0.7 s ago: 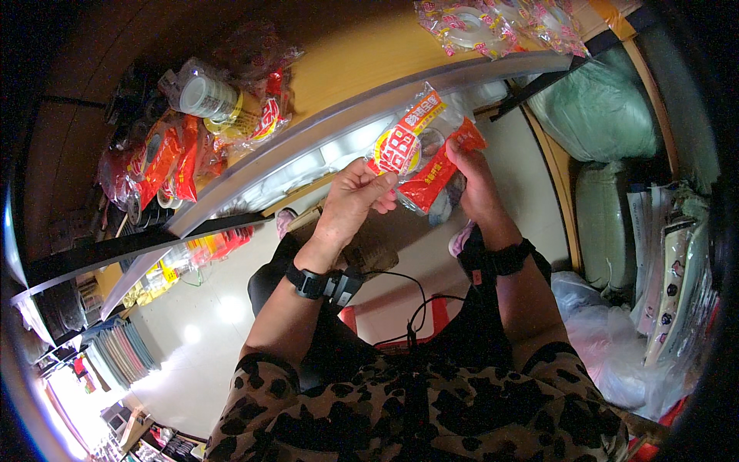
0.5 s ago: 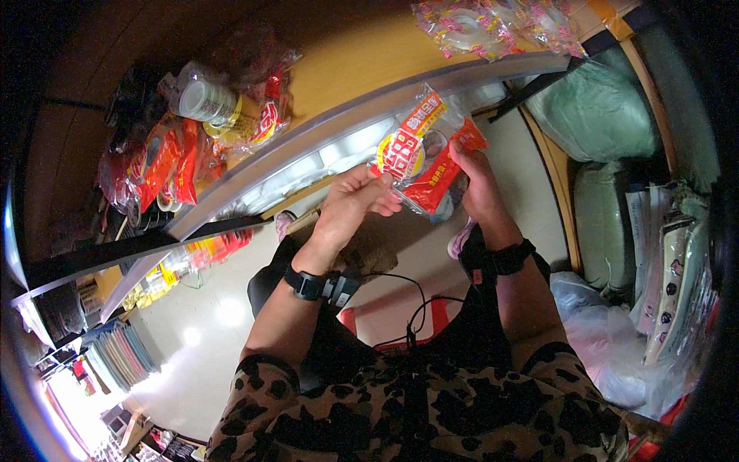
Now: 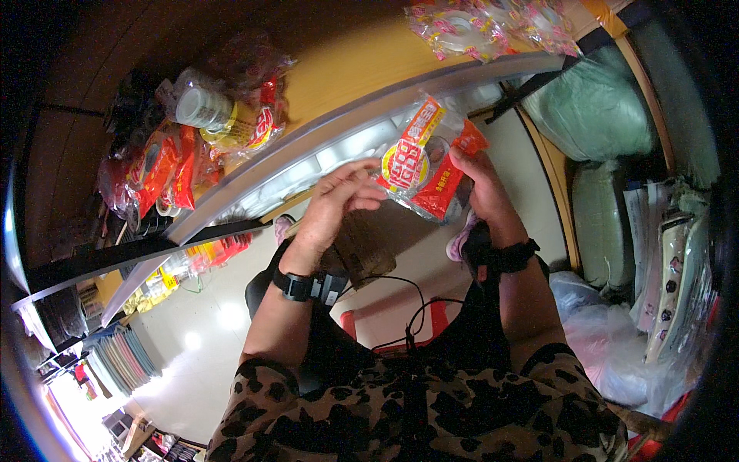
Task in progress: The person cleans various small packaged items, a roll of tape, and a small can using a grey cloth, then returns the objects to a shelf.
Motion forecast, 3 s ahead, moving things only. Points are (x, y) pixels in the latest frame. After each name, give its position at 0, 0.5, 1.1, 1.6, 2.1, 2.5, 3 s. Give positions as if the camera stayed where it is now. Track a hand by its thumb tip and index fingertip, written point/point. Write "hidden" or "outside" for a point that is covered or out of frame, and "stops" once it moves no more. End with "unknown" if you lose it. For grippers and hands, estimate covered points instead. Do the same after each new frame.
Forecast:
tape roll in red and clear plastic packet: (427, 158) (389, 183) (398, 195) (383, 167) (405, 187) (388, 187) (381, 182)
grey cloth: (456, 201) (439, 202) (454, 203) (415, 147) (442, 187) (422, 202) (413, 219)
left hand: (360, 169)/(374, 162) (370, 176)/(378, 160) (383, 190)/(392, 167) (387, 188)/(381, 162) (389, 194)/(398, 167) (384, 175)/(383, 164) (352, 158)/(382, 151)
right hand: (449, 153)/(442, 137) (436, 157)/(423, 161) (445, 168)/(446, 175) (403, 182)/(403, 160) (434, 152)/(425, 140) (414, 183)/(400, 164) (424, 164)/(406, 163)

